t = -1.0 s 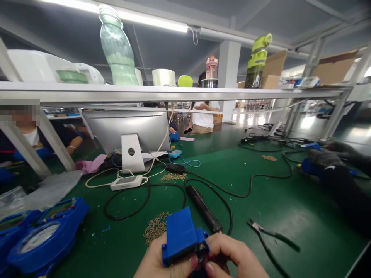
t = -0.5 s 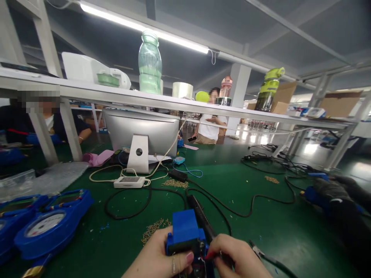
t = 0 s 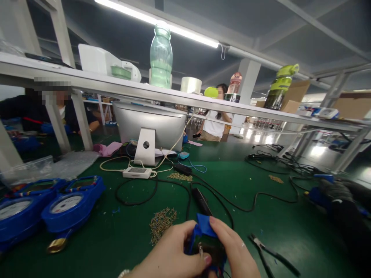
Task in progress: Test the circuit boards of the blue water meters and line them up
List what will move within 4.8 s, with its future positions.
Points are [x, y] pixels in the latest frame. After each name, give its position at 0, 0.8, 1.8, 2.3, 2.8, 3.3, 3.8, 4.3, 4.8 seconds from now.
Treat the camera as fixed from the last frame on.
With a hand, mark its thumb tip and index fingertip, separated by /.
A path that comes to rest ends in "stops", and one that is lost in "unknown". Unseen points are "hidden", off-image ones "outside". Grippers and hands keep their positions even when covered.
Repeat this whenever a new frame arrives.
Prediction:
LCD circuit board in blue holder: [207, 238] [217, 231] [218, 236] [219, 238] [219, 239] stops
blue water meter body with dial: [203, 265] outside outside outside stops
left hand: [213, 265]/[213, 243] [210, 245]/[197, 251] [201, 242]/[196, 247] [202, 256]/[197, 264] [195, 245]/[195, 246] [198, 240]/[197, 245] [198, 244]/[200, 249] [202, 248]/[198, 257] [194, 248]/[196, 255]

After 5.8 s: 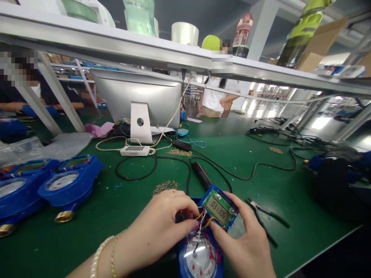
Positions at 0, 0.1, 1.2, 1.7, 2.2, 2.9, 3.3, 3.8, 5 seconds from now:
blue water meter body with dial: [201, 251] [201, 251] [203, 251] [201, 251] [201, 252] [201, 253] [201, 255] [202, 256] [204, 257]
left hand: [193, 223]/[198, 226] [192, 224]/[197, 229] [200, 221]/[197, 230] [196, 214]/[200, 218] [200, 228]/[198, 236] [200, 228]/[197, 232] [209, 239]/[208, 244] [211, 236]/[206, 245] [210, 232]/[210, 241]

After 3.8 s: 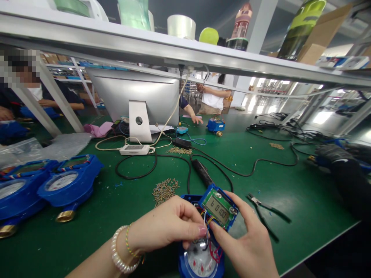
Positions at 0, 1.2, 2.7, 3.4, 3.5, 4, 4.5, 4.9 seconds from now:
left hand: [211, 233]/[206, 242] [210, 229]/[210, 238] [200, 227]/[201, 233] [195, 211]/[193, 224] [197, 214]/[194, 227] [198, 212]/[202, 214] [197, 209]/[203, 214] [201, 211]/[199, 215]

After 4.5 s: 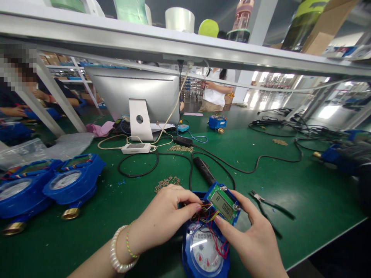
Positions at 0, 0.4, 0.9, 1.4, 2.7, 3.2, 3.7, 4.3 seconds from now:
LCD circuit board in blue holder: [223, 205] [223, 205] [222, 207] [223, 207] [225, 207] [224, 208] [220, 214] [214, 210]
blue water meter body with dial: [206, 244] [206, 244] [205, 245] [205, 246] [203, 245] [203, 246] [206, 246] [203, 251]
left hand: [199, 206]/[204, 211] [202, 208]/[200, 213] [203, 203]/[205, 207] [210, 221]/[207, 217] [203, 208]/[202, 215] [204, 216]/[195, 229] [203, 211]/[201, 216] [196, 238]/[200, 184]
right hand: [221, 215]/[227, 194] [222, 215]/[228, 195] [220, 219]/[226, 197] [221, 217]/[228, 194] [222, 216]/[232, 195] [222, 216]/[230, 195] [220, 225]/[222, 199] [218, 225]/[218, 194]

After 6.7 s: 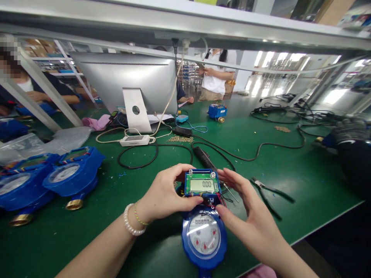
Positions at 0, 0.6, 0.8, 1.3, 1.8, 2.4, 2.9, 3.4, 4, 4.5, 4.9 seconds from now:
LCD circuit board in blue holder: [202, 184] [199, 181] [202, 183] [211, 184] [211, 185] [207, 192] [205, 192] [203, 192] [194, 194] [193, 194] [195, 199]
left hand: [199, 200]/[197, 173] [196, 192]/[192, 171] [197, 194]/[195, 171] [199, 203]/[193, 174] [196, 212]/[198, 201] [197, 197]/[187, 198] [191, 203]/[191, 182] [206, 211]/[205, 174] [194, 200]/[196, 172] [193, 199]/[196, 173] [194, 207]/[201, 178]
right hand: [219, 204]/[224, 173] [223, 189]/[218, 187] [216, 197]/[214, 165] [214, 196]/[214, 171] [211, 196]/[216, 172] [208, 204]/[209, 176] [209, 206]/[204, 175] [212, 217]/[215, 171] [228, 200]/[218, 198] [224, 199]/[214, 197] [225, 193]/[216, 192]

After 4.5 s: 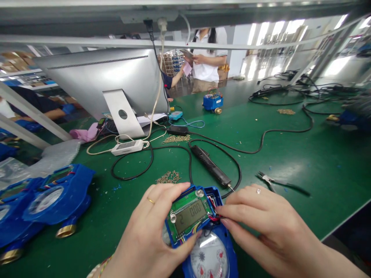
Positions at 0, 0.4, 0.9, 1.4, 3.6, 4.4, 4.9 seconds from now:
LCD circuit board in blue holder: [189, 215] [192, 221] [191, 222] [187, 220] [188, 213] [175, 208] [174, 210]
blue water meter body with dial: [209, 251] [210, 255] [209, 257] [209, 253] [217, 250] [213, 236] [216, 237]
left hand: [191, 219]/[190, 187] [193, 229]/[196, 194] [193, 232]/[196, 196] [189, 226]/[192, 193] [201, 258]/[186, 203] [172, 214]/[179, 203] unknown
right hand: [229, 217]/[216, 216] [229, 209]/[217, 209] [234, 225]/[228, 227] [225, 224]/[220, 226] [215, 212]/[212, 228] [225, 206]/[223, 212] [213, 204]/[213, 207]

